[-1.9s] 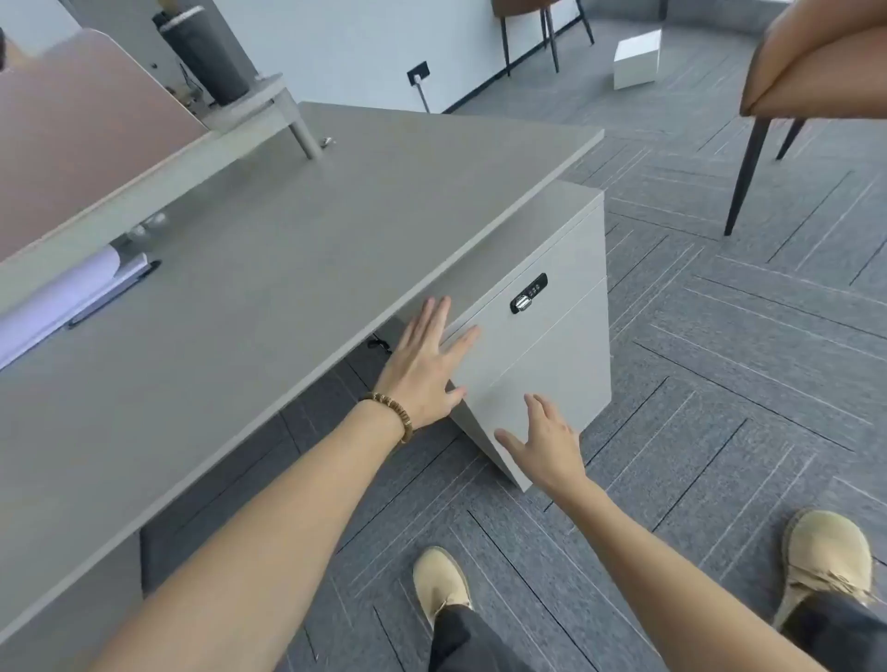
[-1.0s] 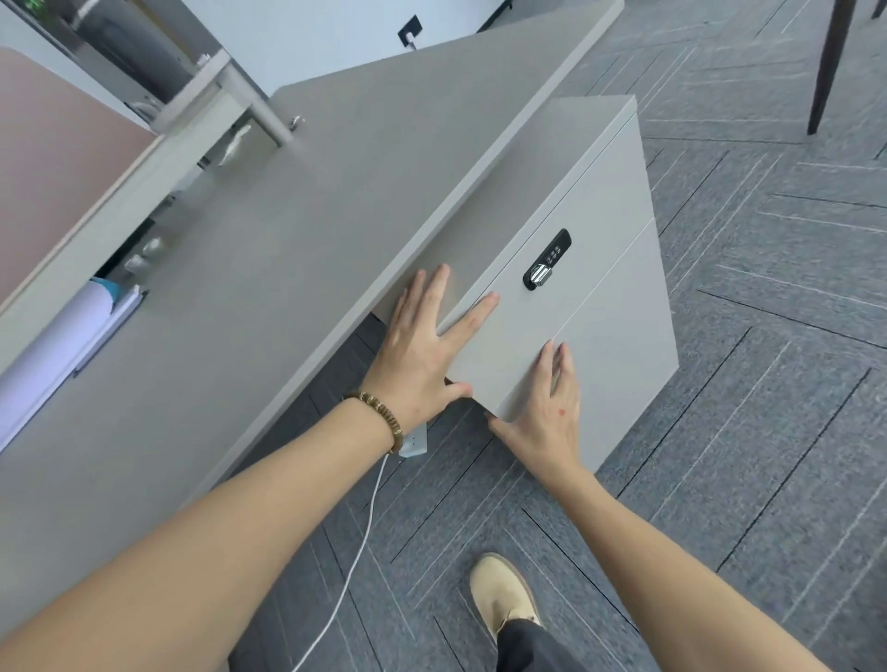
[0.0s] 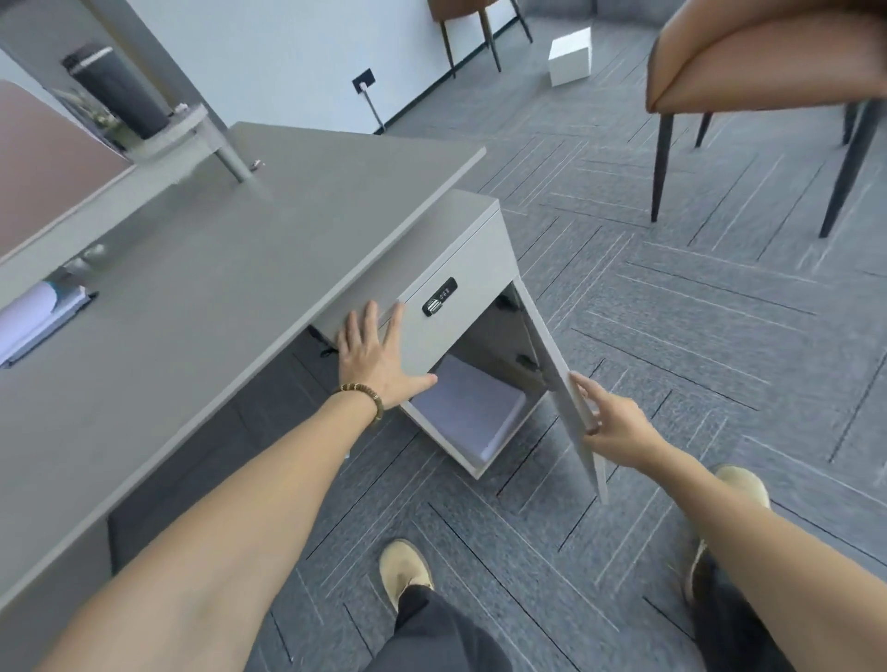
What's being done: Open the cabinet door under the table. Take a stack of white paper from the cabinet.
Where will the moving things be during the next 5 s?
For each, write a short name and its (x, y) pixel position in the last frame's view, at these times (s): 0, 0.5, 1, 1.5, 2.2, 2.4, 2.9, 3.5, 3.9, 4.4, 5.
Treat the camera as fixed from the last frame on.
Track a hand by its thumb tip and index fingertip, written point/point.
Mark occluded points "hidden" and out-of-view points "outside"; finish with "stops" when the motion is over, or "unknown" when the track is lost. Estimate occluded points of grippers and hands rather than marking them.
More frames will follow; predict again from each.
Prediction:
light grey cabinet door: (561, 388) (608, 361) (623, 348) stops
stack of white paper: (466, 403) (466, 403) (466, 403) (466, 403) (466, 403) (466, 403) (470, 386) (483, 402) (483, 399) (501, 404) outside
left hand: (436, 377)/(396, 298) (429, 358)/(387, 306) (474, 385)/(446, 346) (487, 423)/(463, 409) (493, 437)/(466, 432) (491, 434)/(459, 432) (488, 427)/(457, 438) (501, 456)/(480, 468) (495, 451)/(487, 452) (510, 467)/(504, 456) (497, 575)/(482, 540)
right hand: (587, 438)/(573, 374) (604, 360)/(635, 323) (560, 356)/(572, 312) (517, 384)/(524, 368) (503, 411)/(509, 391) (504, 407)/(509, 384) (508, 413)/(515, 397) (523, 424)/(531, 418) (522, 423)/(524, 412) (546, 433)/(556, 419) (607, 530)/(621, 495)

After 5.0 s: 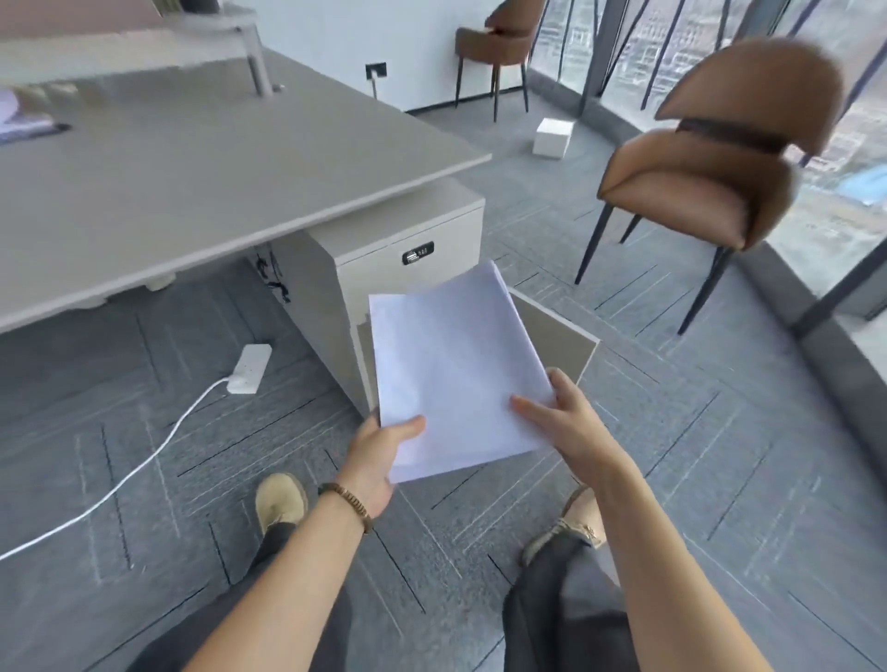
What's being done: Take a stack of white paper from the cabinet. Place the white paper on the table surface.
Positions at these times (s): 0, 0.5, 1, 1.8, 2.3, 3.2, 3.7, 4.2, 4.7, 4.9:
stack of white paper: (455, 374) (204, 255) outside outside outside outside (14, 104) (74, 107) (227, 92) (264, 99)
left hand: (427, 425)/(419, 406) (75, 307)/(121, 286) outside outside outside outside (7, 173)/outside (60, 150)/(36, 145) (223, 113)/(191, 110) (259, 117)/(231, 112)
right hand: (511, 404)/(523, 394) (320, 319)/(371, 283) (35, 269)/(99, 230) outside/(29, 111) outside (22, 51)/(40, 46) (89, 135)/(84, 101) (146, 142)/(163, 144) (278, 105)/(292, 113) (306, 104)/(319, 113)

